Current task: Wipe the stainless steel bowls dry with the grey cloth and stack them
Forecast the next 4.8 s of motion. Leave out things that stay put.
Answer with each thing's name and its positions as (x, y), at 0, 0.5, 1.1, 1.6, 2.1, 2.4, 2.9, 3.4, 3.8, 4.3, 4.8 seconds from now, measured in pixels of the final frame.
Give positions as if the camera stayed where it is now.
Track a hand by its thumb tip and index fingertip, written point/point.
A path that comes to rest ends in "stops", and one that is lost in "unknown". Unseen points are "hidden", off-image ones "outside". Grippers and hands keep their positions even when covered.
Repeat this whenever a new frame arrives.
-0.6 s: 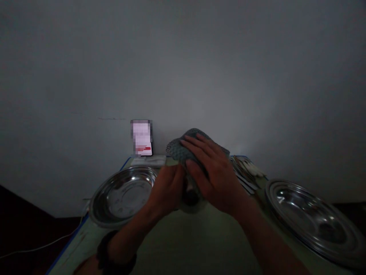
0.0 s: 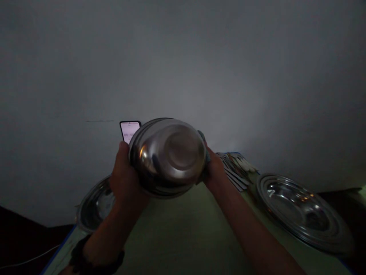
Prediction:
grey cloth: (204, 153) (189, 154) (197, 153) (201, 186) stops
medium steel bowl: (166, 156) (157, 135) (178, 161) (175, 159) (177, 157) (176, 158) (185, 163) (221, 185) (235, 192) (269, 204) (314, 221)
stack of nested steel bowls: (299, 210) (299, 210) (299, 210) (299, 210) (299, 210) (299, 210) (299, 210) (299, 210) outside (311, 208) outside
right hand: (202, 142)/(192, 143) (185, 161)/(203, 139) (197, 148)/(191, 142) (192, 153)/(191, 146) (196, 154)/(197, 143) (192, 151)/(198, 142) (218, 156)/(218, 149) (293, 192)/(297, 191) (310, 188)/(310, 189) (273, 176)/(271, 167) (311, 185)/(303, 182)

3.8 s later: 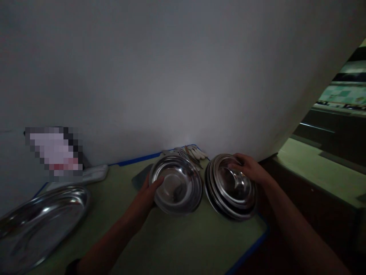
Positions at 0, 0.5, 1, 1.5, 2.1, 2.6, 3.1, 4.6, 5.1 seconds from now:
medium steel bowl: (176, 183) (201, 186) (228, 188) (227, 189) hidden hidden hidden hidden hidden
large steel bowl: (41, 228) (41, 228) (41, 228) (41, 228) (41, 228) (54, 236) (92, 205) (129, 176) (119, 168)
stack of nested steel bowls: (232, 185) (197, 182) (229, 177) (227, 180) (200, 174) stops
right hand: (229, 164)/(231, 165) (203, 161)/(204, 154) (229, 162)/(227, 161) (232, 166)/(231, 164) (136, 205)/(142, 185) (100, 177)/(107, 187) (96, 180)/(91, 182) (132, 158)/(131, 158) (132, 159)/(130, 169)

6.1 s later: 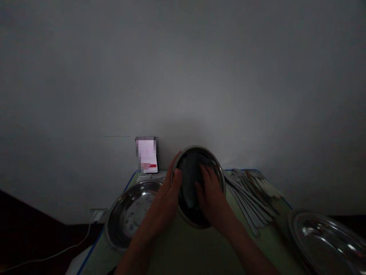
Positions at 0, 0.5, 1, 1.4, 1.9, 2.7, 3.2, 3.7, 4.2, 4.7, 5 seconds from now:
grey cloth: (193, 177) (186, 187) (200, 176) (198, 176) (219, 160) (209, 174) (208, 184) (221, 179) (219, 183) (223, 178) (218, 181)
large steel bowl: (198, 186) (203, 181) (186, 170) (212, 186) (208, 188) (204, 226) (189, 168) (194, 210) (195, 176) (203, 207) (198, 176)
left hand: (180, 169)/(180, 156) (174, 166)/(184, 160) (166, 166)/(164, 147) (187, 173)/(187, 159) (189, 172)/(189, 156) (197, 187)/(202, 175) (174, 168)/(166, 149) (186, 191)/(186, 168) (180, 176)/(173, 156) (208, 206)/(204, 174) (181, 178)/(172, 154)
right hand: (197, 180)/(194, 167) (184, 198)/(172, 173) (197, 195)/(192, 176) (190, 198)/(184, 171) (211, 175)/(216, 154) (210, 178)/(206, 174) (203, 178)/(200, 176) (212, 173)/(213, 173) (206, 176)/(203, 172) (226, 181)/(220, 178) (213, 172)/(208, 174)

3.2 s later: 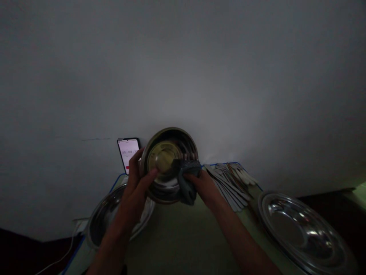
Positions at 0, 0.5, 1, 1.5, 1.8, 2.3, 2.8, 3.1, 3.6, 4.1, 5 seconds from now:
grey cloth: (188, 179) (197, 172) (196, 176) (198, 170) (196, 175) (204, 169) (199, 173) (192, 177) (201, 170) (189, 181) (200, 166)
large steel bowl: (169, 165) (172, 201) (174, 172) (179, 196) (176, 172) (170, 192) (178, 174) (176, 164) (173, 202) (172, 168) (179, 170)
left hand: (152, 166)/(146, 149) (162, 185)/(165, 165) (158, 172)/(153, 155) (180, 195)/(180, 169) (158, 173)/(150, 153) (158, 200)/(159, 164) (156, 184)/(156, 157) (159, 177)/(151, 150) (176, 192)/(180, 170) (154, 174)/(150, 152) (168, 187)/(153, 153)
right hand: (185, 174)/(182, 173) (192, 169)/(193, 168) (186, 171)/(184, 169) (201, 174)/(196, 171) (191, 167)/(189, 170) (196, 169)/(196, 166) (198, 166)/(194, 172) (187, 171)/(185, 168) (199, 173)/(197, 174) (183, 174)/(182, 170) (192, 169)/(206, 159)

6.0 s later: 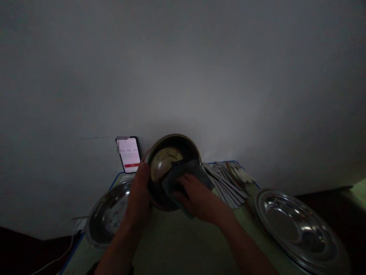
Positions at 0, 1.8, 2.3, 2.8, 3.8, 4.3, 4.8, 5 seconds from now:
grey cloth: (184, 180) (191, 168) (184, 169) (187, 169) (164, 178) (206, 163) (185, 169) (181, 173)
large steel bowl: (173, 171) hidden hidden (179, 187) (148, 164) (176, 185) (166, 179) (161, 176)
right hand: (172, 198)/(170, 190) (190, 181)/(199, 154) (174, 192)/(165, 165) (180, 187)/(171, 161) (158, 207)/(158, 175) (203, 161)/(197, 141) (183, 186)/(187, 156) (185, 186)/(194, 155)

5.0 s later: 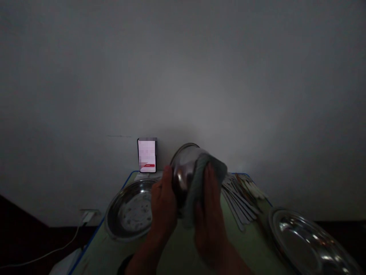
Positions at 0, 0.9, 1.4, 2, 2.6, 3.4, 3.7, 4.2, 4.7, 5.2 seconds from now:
grey cloth: (204, 177) (234, 170) (210, 184) (226, 175) (222, 236) stops
large steel bowl: (188, 177) (197, 184) (200, 186) (204, 189) (214, 195) (240, 208) (242, 212) (253, 213) (295, 246) outside
stack of nested steel bowls: (313, 244) (313, 244) (313, 244) (313, 244) (313, 244) (313, 244) (321, 254) (343, 255) (277, 228) outside
left hand: (174, 168)/(176, 198) (167, 164)/(168, 179) unknown
right hand: (209, 190)/(221, 162) (228, 166)/(222, 145) (197, 200)/(208, 177) (230, 176)/(221, 165) (239, 179)/(221, 178) (306, 230)/(312, 218) (326, 241)/(321, 234) (341, 233)/(328, 224) (287, 211)/(276, 189) (355, 250)/(336, 229)

